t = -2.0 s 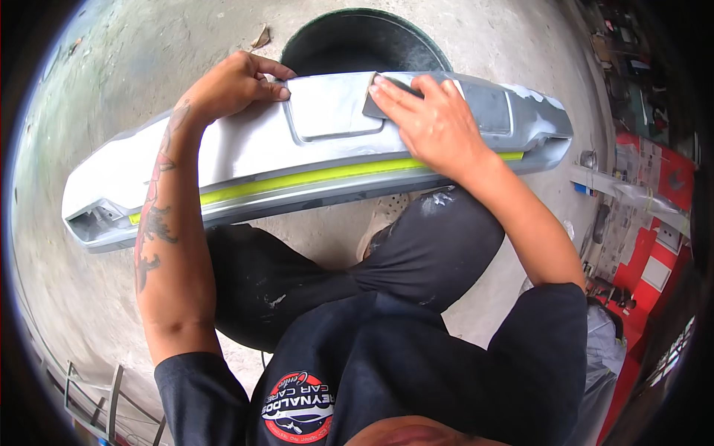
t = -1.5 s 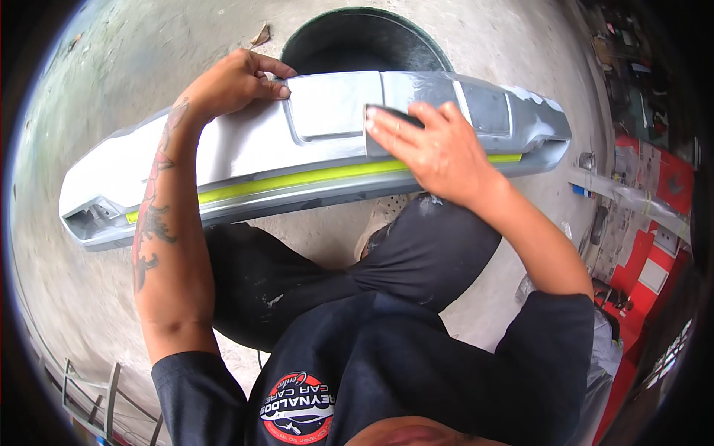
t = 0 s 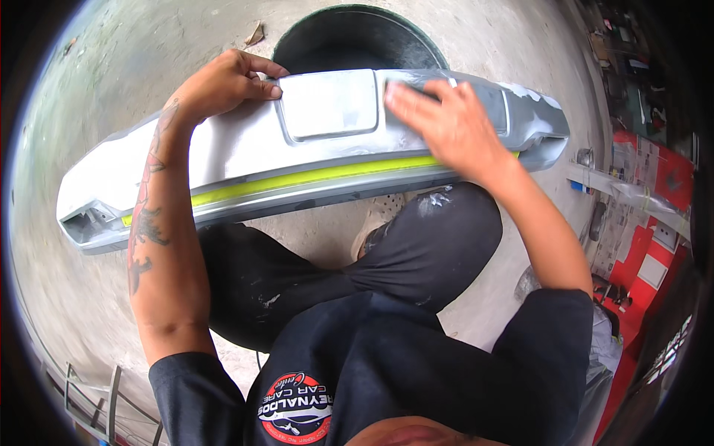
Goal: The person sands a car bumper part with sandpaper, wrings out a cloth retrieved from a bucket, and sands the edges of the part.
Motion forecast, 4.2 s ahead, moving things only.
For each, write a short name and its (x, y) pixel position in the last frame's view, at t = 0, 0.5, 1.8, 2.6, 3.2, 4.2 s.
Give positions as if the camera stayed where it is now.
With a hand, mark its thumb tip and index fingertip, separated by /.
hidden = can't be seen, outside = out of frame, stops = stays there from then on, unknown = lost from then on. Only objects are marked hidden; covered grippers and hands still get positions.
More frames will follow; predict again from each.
dark gray folded sandpaper pad: (404, 93) (443, 83) (365, 132) (367, 132) (403, 150) (400, 125)
right hand: (426, 110)/(394, 90) (459, 98)/(435, 72) (376, 138)/(378, 123) (378, 123)/(374, 118) (383, 102)/(397, 98) (402, 126)/(401, 120)

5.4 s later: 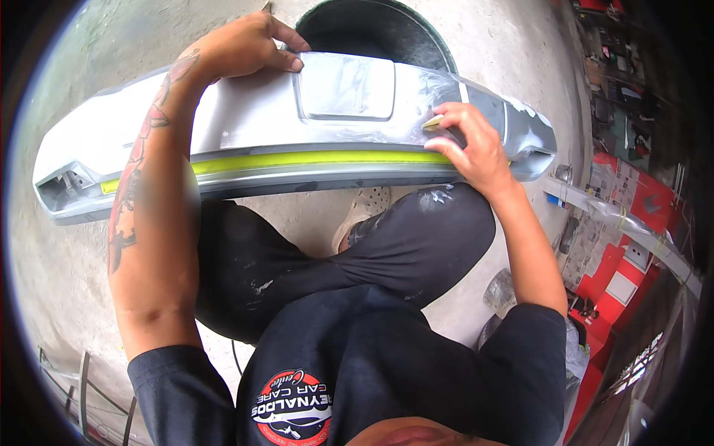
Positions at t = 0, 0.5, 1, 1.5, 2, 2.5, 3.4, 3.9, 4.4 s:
silver car bumper part with yellow stripe: (335, 125) (331, 124) (335, 122) (337, 119) (336, 121) (332, 122) (318, 123) (309, 119) (327, 119)
dark gray folded sandpaper pad: (435, 124) (376, 137) (366, 152) (433, 136) (410, 116) (415, 119) (424, 121) (381, 144) (479, 117)
left hand: (297, 60)/(301, 45) (294, 63)/(298, 47) (292, 62)/(297, 44) (292, 62)/(293, 41) (295, 61)/(296, 44) (300, 58)/(304, 43) (220, 29)/(200, 56) (320, 36)/(278, 52) (331, 41)/(281, 54)
right hand: (434, 136)/(450, 118) (385, 156)/(363, 129) (386, 174)/(369, 141) (442, 162)/(429, 130) (425, 138)/(403, 111) (431, 142)/(405, 112) (443, 148)/(422, 106) (408, 168)/(377, 127) (474, 136)/(473, 99)

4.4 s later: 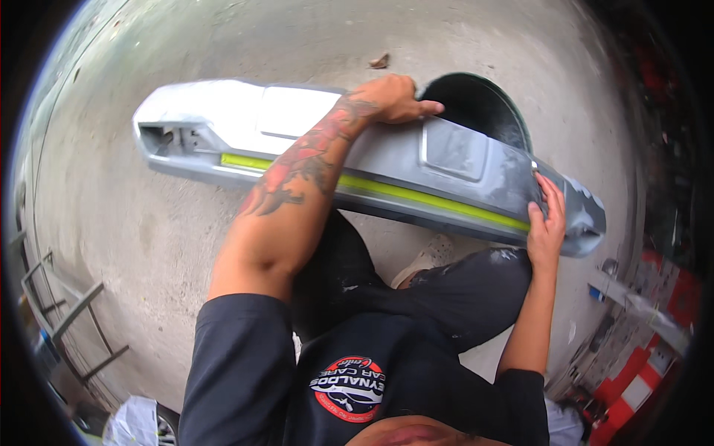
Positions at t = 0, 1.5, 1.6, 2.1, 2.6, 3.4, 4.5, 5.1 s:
silver car bumper part with yellow stripe: (424, 167) (456, 138) (438, 103) (399, 83) (383, 111) (396, 148) (472, 161) (505, 183)
dark gray folded sandpaper pad: (539, 187) (556, 262) (539, 216) (444, 143) (526, 205) (623, 167) (642, 162) (615, 166)
left hand: (440, 105)/(397, 104) (352, 64)/(298, 57) (301, 45)/(251, 44) (271, 63)/(229, 70) (259, 81)/(218, 85) (291, 126)/(255, 109) (483, 124)/(465, 70) (519, 161)/(504, 126)
right hand: (533, 203)/(537, 172) (561, 260)/(570, 254) (530, 225)/(545, 213) (421, 154)/(420, 142) (528, 212)/(525, 191) (625, 167)/(626, 147) (636, 159)/(644, 140) (619, 191)/(619, 162)

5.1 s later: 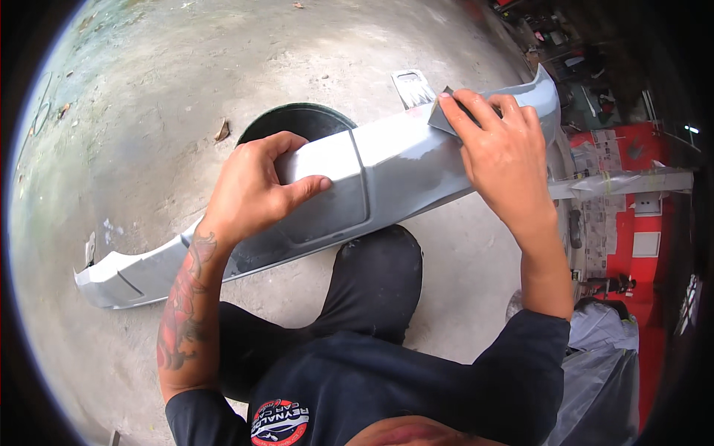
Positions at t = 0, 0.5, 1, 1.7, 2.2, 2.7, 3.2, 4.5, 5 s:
dark gray folded sandpaper pad: (446, 113) (424, 125) (426, 114) (462, 84) (428, 104) (431, 93) (428, 93) (452, 92) (436, 98)
left hand: (328, 181)/(307, 153) (327, 182)/(308, 150) (331, 178)/(312, 149) (329, 178)/(310, 144) (332, 178)/(311, 141) stops
right hand: (465, 134)/(448, 105) (450, 135)/(434, 107) (432, 151)/(414, 121) (465, 121)/(457, 94) (437, 144)/(423, 117) (440, 142)/(421, 114) (429, 142)/(417, 118) (448, 133)/(437, 108) (441, 136)/(425, 106)

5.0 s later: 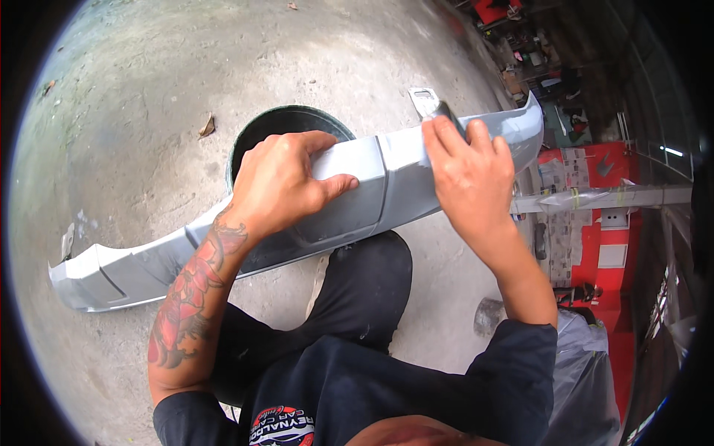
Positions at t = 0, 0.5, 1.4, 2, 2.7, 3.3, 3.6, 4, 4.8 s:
silver car bumper part with yellow stripe: (331, 211) (332, 210) (328, 207) (330, 184) (302, 152) (312, 170) (316, 172) (328, 166) (329, 170)
dark gray folded sandpaper pad: (444, 116) (442, 115) (450, 104) (419, 227) (445, 195) (465, 168) (436, 178) (416, 186) (423, 189)
left hand: (345, 179)/(325, 142) (345, 179)/(324, 142) (344, 180)/(324, 141) (328, 159)/(307, 128) (296, 109)/(280, 100) (307, 137)/(286, 112) (331, 178)/(341, 139) (330, 208)/(360, 154) (331, 209)/(361, 155)
right hand: (445, 150)/(434, 122) (446, 143)/(439, 122) (456, 139)/(447, 116) (421, 229)/(421, 213) (308, 207)/(292, 195) (456, 190)/(464, 164) (431, 198)/(435, 173) (405, 204)/(409, 178) (407, 206)/(416, 181)

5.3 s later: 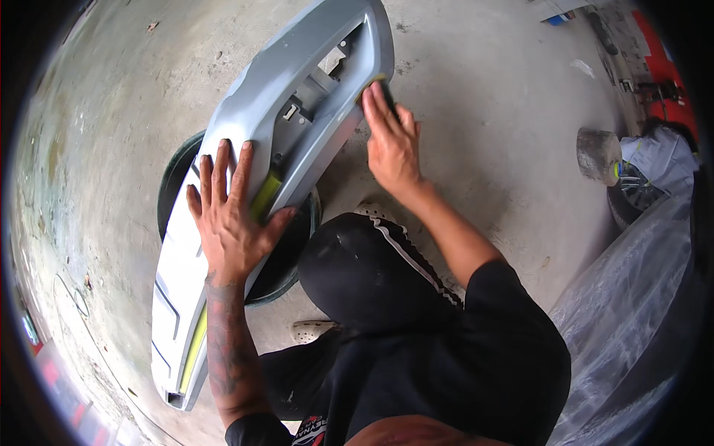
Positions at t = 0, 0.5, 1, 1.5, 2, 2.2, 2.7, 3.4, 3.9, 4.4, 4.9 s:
silver car bumper part with yellow stripe: (236, 192) (236, 196) (235, 201) (231, 214) (226, 222) (226, 224) (228, 223) (226, 229) stops
dark gray folded sandpaper pad: (379, 95) (379, 98) (393, 59) (363, 49) (351, 70) (327, 103) (375, 43) (361, 57) (382, 55) (391, 63) (391, 61)
right hand: (373, 130)/(364, 89) (381, 111)/(377, 76) (406, 79)/(377, 57) (393, 65)/(377, 66) (378, 89)/(355, 90) (370, 100)/(349, 100) (396, 60)/(371, 55) (386, 59)/(366, 63) (410, 70)/(375, 67) (421, 54)/(390, 49) (420, 43)/(387, 46)

